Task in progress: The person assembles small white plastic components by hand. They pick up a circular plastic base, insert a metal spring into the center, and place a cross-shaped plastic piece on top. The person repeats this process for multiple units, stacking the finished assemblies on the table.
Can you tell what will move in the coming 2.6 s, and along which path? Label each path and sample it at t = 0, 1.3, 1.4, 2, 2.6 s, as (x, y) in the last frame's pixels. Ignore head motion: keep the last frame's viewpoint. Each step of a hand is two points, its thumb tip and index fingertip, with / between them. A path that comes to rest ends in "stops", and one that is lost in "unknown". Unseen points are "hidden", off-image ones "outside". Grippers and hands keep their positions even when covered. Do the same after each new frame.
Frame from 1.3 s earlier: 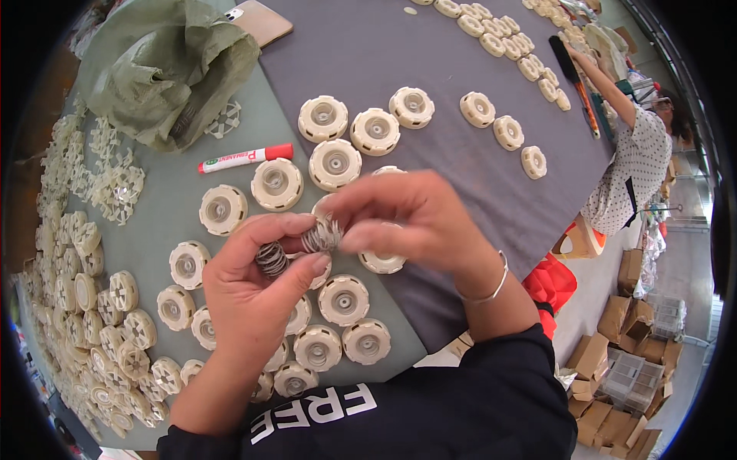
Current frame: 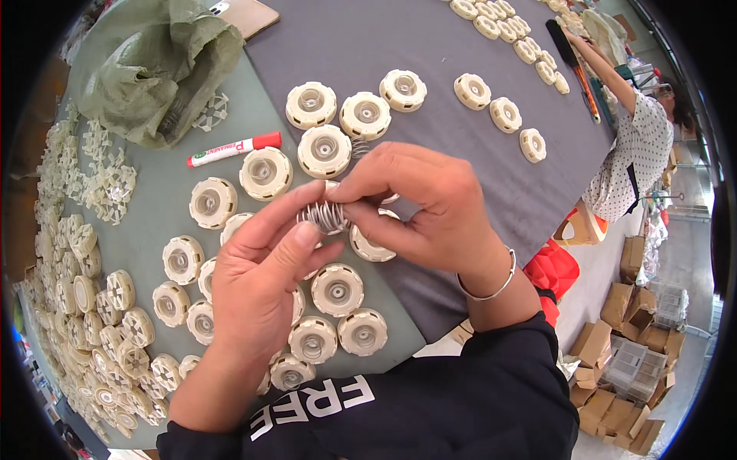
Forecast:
bunch of metal springs: (322, 217) (245, 211) (246, 211) (234, 223) (308, 250)
single metal spring: (360, 153) (473, 88) (472, 88) (447, 96) (422, 118)
round white plastic base: (472, 91) (472, 91) (472, 91) (447, 98) (422, 119)
round white plastic base: (532, 144) (532, 144) (532, 144) (532, 144) (476, 195)
left hand: (300, 217)/(314, 182) (211, 196)/(238, 180) (212, 197)/(239, 182) (200, 209)/(227, 196) (306, 270)/(307, 223)
right hand: (343, 218)/(346, 202) (486, 88)/(484, 85) (483, 86)/(481, 83) (445, 96)/(446, 82) (466, 188)/(486, 160)

